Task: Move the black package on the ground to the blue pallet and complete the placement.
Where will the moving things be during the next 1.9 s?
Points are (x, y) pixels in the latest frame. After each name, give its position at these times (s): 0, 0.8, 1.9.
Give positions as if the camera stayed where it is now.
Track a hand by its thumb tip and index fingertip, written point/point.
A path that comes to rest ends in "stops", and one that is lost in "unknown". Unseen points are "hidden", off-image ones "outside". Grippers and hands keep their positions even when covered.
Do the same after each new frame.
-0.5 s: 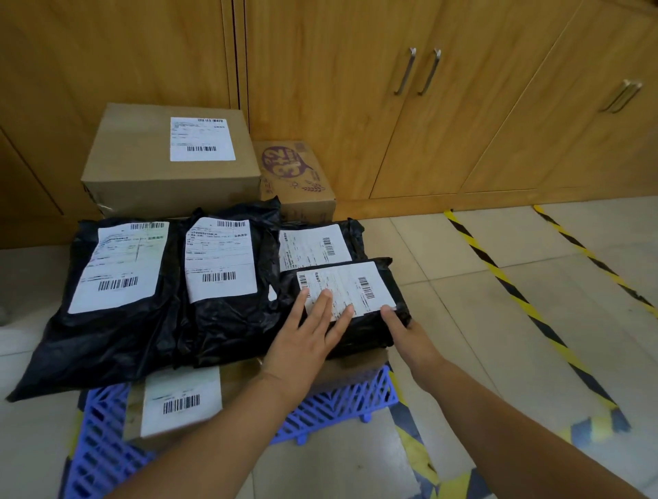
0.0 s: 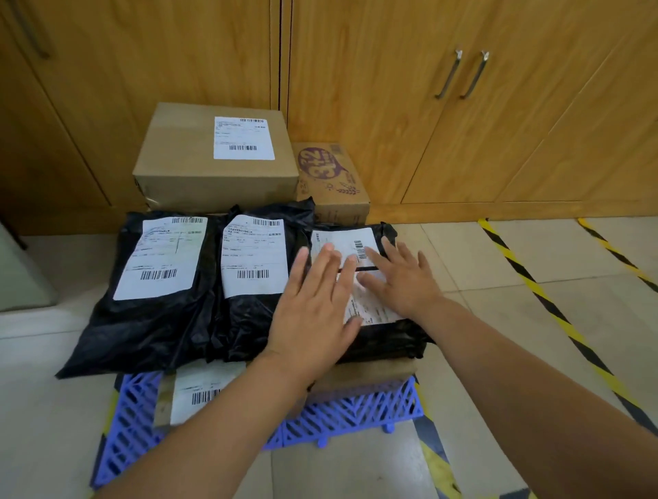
left hand: (359, 316)/(346, 257) (202, 440)/(247, 377) (265, 294)/(236, 277)
right hand: (358, 273)/(366, 245) (351, 342)/(356, 281) (354, 338)/(356, 271)

